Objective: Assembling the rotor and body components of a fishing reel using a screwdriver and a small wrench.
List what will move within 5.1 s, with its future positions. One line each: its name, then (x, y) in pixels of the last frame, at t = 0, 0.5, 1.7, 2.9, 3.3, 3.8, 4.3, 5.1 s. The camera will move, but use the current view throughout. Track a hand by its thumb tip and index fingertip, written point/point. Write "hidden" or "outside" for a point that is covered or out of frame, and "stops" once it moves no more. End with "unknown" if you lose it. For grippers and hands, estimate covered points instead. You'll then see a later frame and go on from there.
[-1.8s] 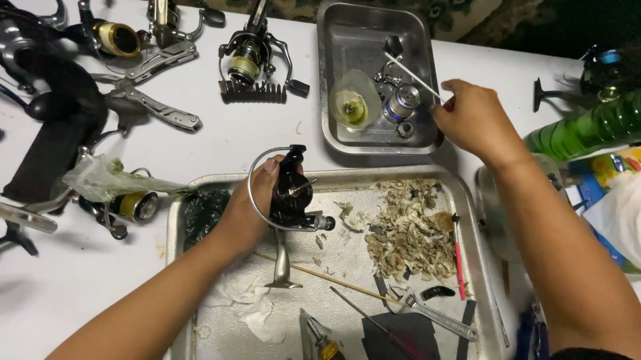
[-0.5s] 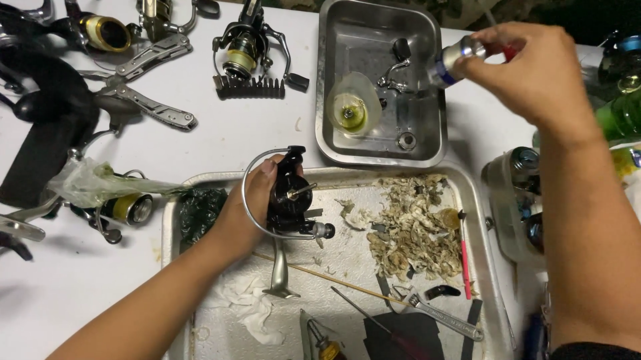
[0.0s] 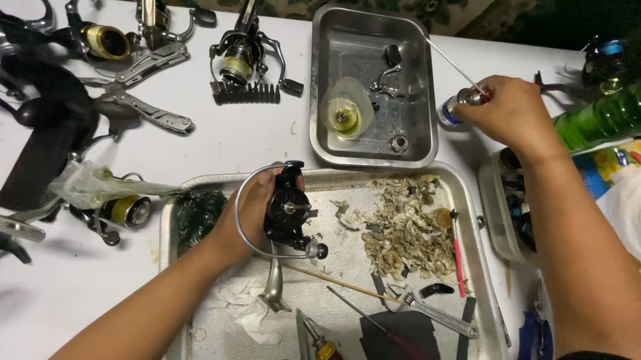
black spinning reel body with wire bail: (286, 211) (288, 211) (286, 208) (289, 180) (284, 175) (289, 174) (286, 200) (285, 201)
thin screwdriver with red and clear handle: (469, 79) (441, 116) (470, 78) (396, 19) (488, 36) (436, 81) (417, 94) (393, 110)
silver and blue reel spool: (460, 107) hidden (454, 111) (359, 55) stops
left hand: (269, 170)/(302, 196) (272, 167)/(302, 198) (268, 166)/(302, 194) (251, 158)/(270, 145) (249, 157)/(246, 143) (263, 160)/(259, 138) (266, 170)/(297, 177) (270, 173)/(299, 181)
right hand: (457, 108)/(472, 109) (420, 134)/(416, 117) (450, 119)/(467, 90) (388, 44)/(404, 26) (487, 59)/(470, 69) (442, 97)/(426, 86) (416, 118)/(422, 88) (399, 97)/(394, 87)

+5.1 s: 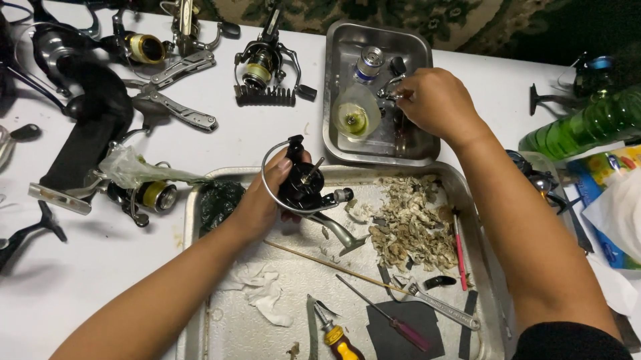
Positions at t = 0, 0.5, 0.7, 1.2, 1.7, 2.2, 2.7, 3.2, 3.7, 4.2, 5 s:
black spinning reel body with wire bail: (302, 186) (302, 188) (305, 197) (316, 200) (319, 206) (317, 208) (318, 211) (316, 215) (316, 216) (320, 219) (321, 221)
small brass rotor nut: hidden hidden hidden (402, 129) (355, 184) (353, 187) (331, 201) (327, 205) (325, 209) hidden hidden
left hand: (291, 159)/(314, 170) (292, 158)/(314, 169) (296, 168)/(316, 176) (303, 174)/(325, 170) (311, 176)/(326, 183) (309, 175)/(325, 182) (311, 180)/(329, 186) (316, 184)/(333, 185) (317, 185)/(334, 187) (314, 189)/(333, 190) (318, 192)/(327, 204)
right hand: (404, 101)/(400, 93) (409, 148)/(408, 139) (403, 151)/(403, 146) (406, 136)/(404, 127) (356, 198)/(351, 179) (358, 204)/(354, 183) (335, 213)/(329, 195) (334, 211)/(326, 197) (330, 215)/(329, 208) (334, 217)/(331, 209) (337, 222)/(339, 210)

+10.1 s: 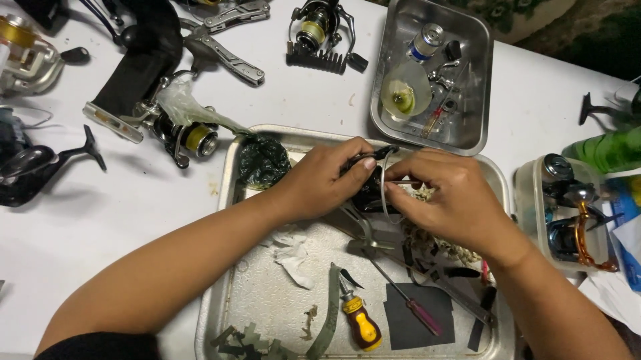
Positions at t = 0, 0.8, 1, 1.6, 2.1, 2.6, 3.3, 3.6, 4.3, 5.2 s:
left hand: (371, 166)/(375, 167) (375, 173)/(372, 171) (376, 174)/(372, 171) (375, 178)/(372, 173) stops
right hand: (389, 187)/(384, 181) (387, 192)/(394, 184) (386, 195)/(387, 185) (389, 195)/(396, 188) (385, 193)/(395, 190) (386, 197)/(390, 193) (387, 209)/(387, 199) (391, 205)/(391, 194) stops

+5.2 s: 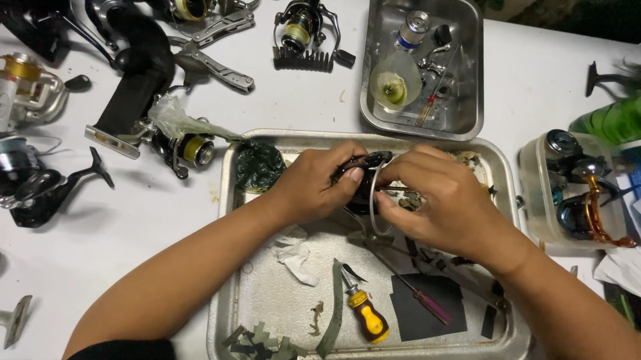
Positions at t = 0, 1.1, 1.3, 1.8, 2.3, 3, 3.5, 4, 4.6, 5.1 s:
right hand: (375, 193)/(378, 186) (382, 189)/(389, 186) (380, 190)/(386, 183) (378, 188)/(387, 183) (376, 193)/(385, 188) (379, 194)/(387, 185) (377, 194)/(391, 186) (379, 190)/(391, 190) (379, 197)/(391, 189) (381, 198)/(383, 189)

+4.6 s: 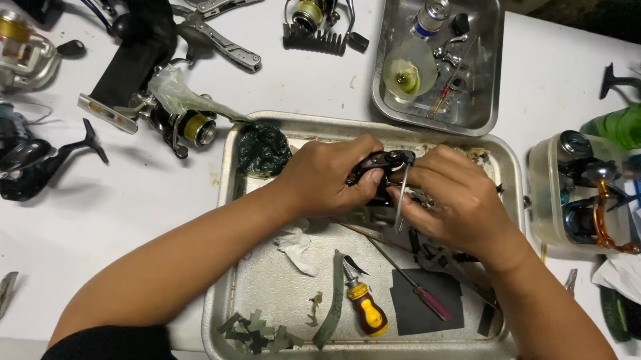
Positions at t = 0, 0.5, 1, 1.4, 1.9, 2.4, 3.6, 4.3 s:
right hand: (390, 190)/(403, 183) (392, 192)/(395, 182) (395, 188)/(399, 188) (395, 191)/(401, 188) (392, 188)/(398, 183) (389, 188)/(390, 179) (392, 184)/(411, 188) (393, 186)/(400, 181)

